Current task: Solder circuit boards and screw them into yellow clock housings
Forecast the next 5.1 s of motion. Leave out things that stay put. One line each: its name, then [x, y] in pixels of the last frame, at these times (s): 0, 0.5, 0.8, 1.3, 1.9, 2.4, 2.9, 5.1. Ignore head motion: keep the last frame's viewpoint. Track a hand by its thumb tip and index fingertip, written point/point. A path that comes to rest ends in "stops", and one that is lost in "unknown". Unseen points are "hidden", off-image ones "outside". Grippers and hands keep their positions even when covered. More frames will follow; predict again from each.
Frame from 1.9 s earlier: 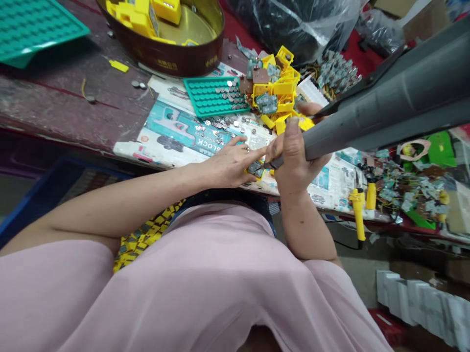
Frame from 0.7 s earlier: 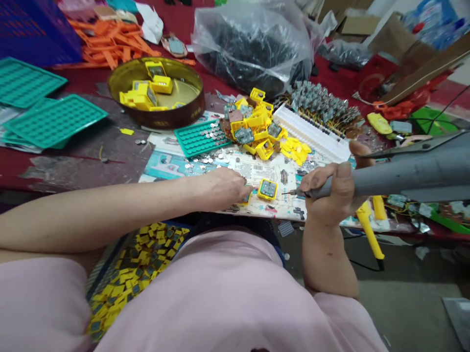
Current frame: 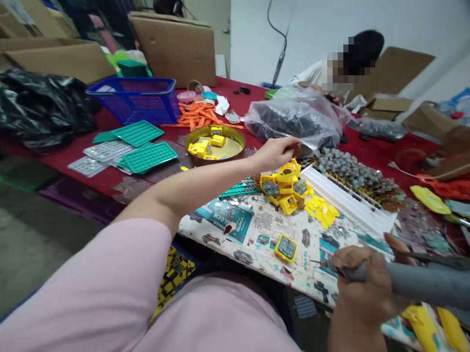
grey electric screwdriver: [419, 282] [395, 274] [392, 268] [405, 293] [425, 338] [419, 333] [429, 331] [339, 240]
yellow clock housing with circuit board: hidden hidden [222, 136] [250, 201] [251, 228] [249, 238] [255, 225] [263, 248]
left hand: [288, 151]/[301, 145] [233, 142]/[227, 132] [225, 145]/[221, 131] [244, 212]/[253, 192] [245, 235]/[252, 216] [248, 260]/[259, 225] [261, 238]/[266, 216] [262, 261]/[272, 222]
right hand: [363, 251]/[388, 235] [369, 255]/[389, 232] [360, 249]/[384, 225] [368, 269]/[385, 250] [387, 302]/[397, 282] [380, 298]/[387, 281] [378, 292]/[394, 273] [287, 222]/[287, 213]

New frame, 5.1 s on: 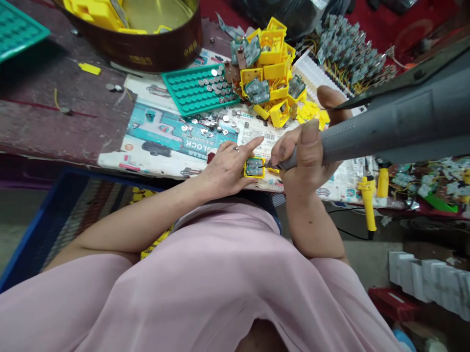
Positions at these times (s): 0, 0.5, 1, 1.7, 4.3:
grey electric screwdriver: [389, 125] [432, 136] outside outside [424, 185]
yellow clock housing with circuit board: [254, 168] [254, 168] [254, 169] hidden [297, 87]
yellow clock housing with circuit board: outside outside outside outside [246, 153]
left hand: [254, 180]/[262, 138] [257, 178]/[263, 139] [255, 174]/[262, 157] unknown

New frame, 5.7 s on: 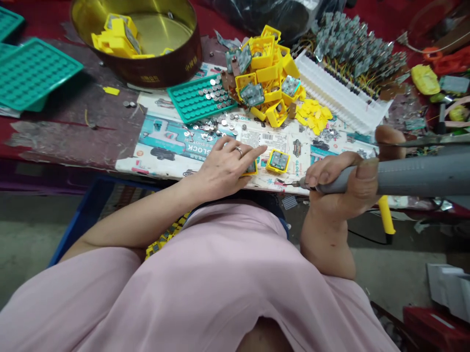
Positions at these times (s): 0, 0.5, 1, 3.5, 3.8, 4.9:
grey electric screwdriver: [411, 176] [376, 135] [323, 112] [446, 127] [405, 140] [454, 132]
yellow clock housing with circuit board: [250, 167] [247, 166] [247, 166] [251, 122] stops
left hand: [246, 172]/[261, 150] [246, 178]/[250, 139] [247, 177]/[250, 138] [238, 152]/[240, 150] [166, 53]/[169, 47] [175, 53]/[184, 40]
right hand: [361, 163]/[316, 157] [319, 121]/[325, 98] [260, 122]/[280, 96] [388, 117]/[405, 83] [360, 134]/[392, 100] [352, 134]/[380, 100]

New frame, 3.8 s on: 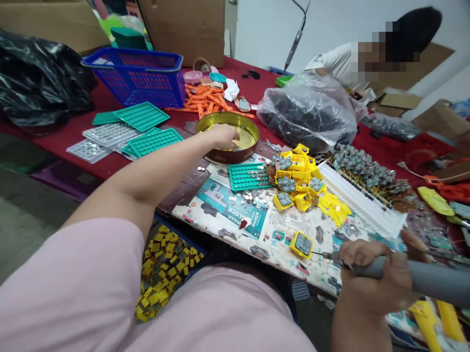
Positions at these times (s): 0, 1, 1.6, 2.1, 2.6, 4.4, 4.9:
grey electric screwdriver: [426, 279] [460, 292] [452, 299] [452, 320] [456, 329] hidden [417, 286]
yellow clock housing with circuit board: hidden hidden [268, 217] [275, 244] [276, 245] [247, 228] [236, 217]
left hand: [238, 148]/[239, 144] [242, 148]/[249, 142] [268, 236]/[276, 205] [277, 267]/[279, 232] [275, 266]/[278, 232] [247, 224]/[254, 208] [238, 215]/[242, 204]
right hand: [385, 255]/[406, 236] [378, 254]/[396, 235] [387, 263]/[396, 243] [398, 279]/[400, 258] [398, 285]/[412, 267] unknown

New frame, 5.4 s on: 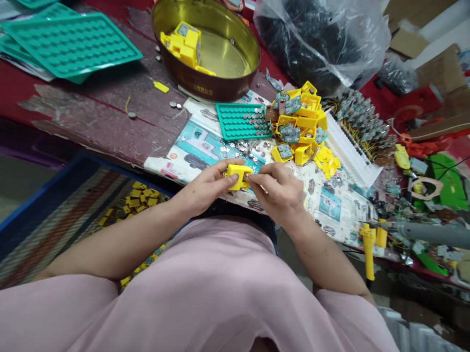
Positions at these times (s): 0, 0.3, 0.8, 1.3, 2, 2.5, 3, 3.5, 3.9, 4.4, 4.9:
yellow clock housing with circuit board: [238, 177] [241, 177] [237, 174] [239, 176] [239, 178] [238, 175] [250, 182] [270, 192] [279, 189] [279, 187] [286, 199]
small yellow battery cover: hidden hidden hidden hidden hidden hidden hidden hidden hidden [327, 187] [305, 212]
left hand: [245, 175]/[247, 163] [248, 178]/[248, 165] [243, 173]/[244, 160] [246, 175]/[245, 161] [246, 177]/[245, 164] [243, 174]/[243, 162] [258, 182]/[256, 169] [281, 194]/[276, 179] [294, 193]/[283, 180] [287, 184]/[284, 176] [295, 197]/[293, 187]
right hand: [253, 179]/[247, 180] [261, 182]/[249, 179] [264, 153]/[265, 158] [260, 177]/[256, 169] [252, 177]/[246, 175] [248, 154]/[247, 154] [262, 182]/[255, 179] [312, 188]/[301, 183] [316, 161]/[316, 164] [328, 189]/[325, 179] [307, 222]/[303, 217]

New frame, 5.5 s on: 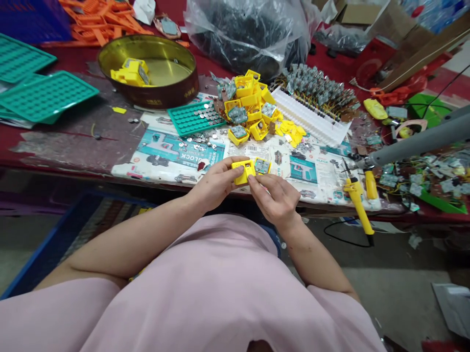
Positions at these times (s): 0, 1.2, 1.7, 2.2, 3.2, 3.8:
left hand: [251, 167]/[249, 160] [241, 170]/[245, 166] [239, 171]/[253, 154] [243, 179]/[254, 162] [244, 178]/[254, 166] [244, 185]/[251, 162]
right hand: [254, 185]/[248, 179] [241, 180]/[242, 160] [252, 188]/[241, 184] [247, 186]/[249, 175] [247, 185]/[247, 177] [247, 183]/[245, 174]

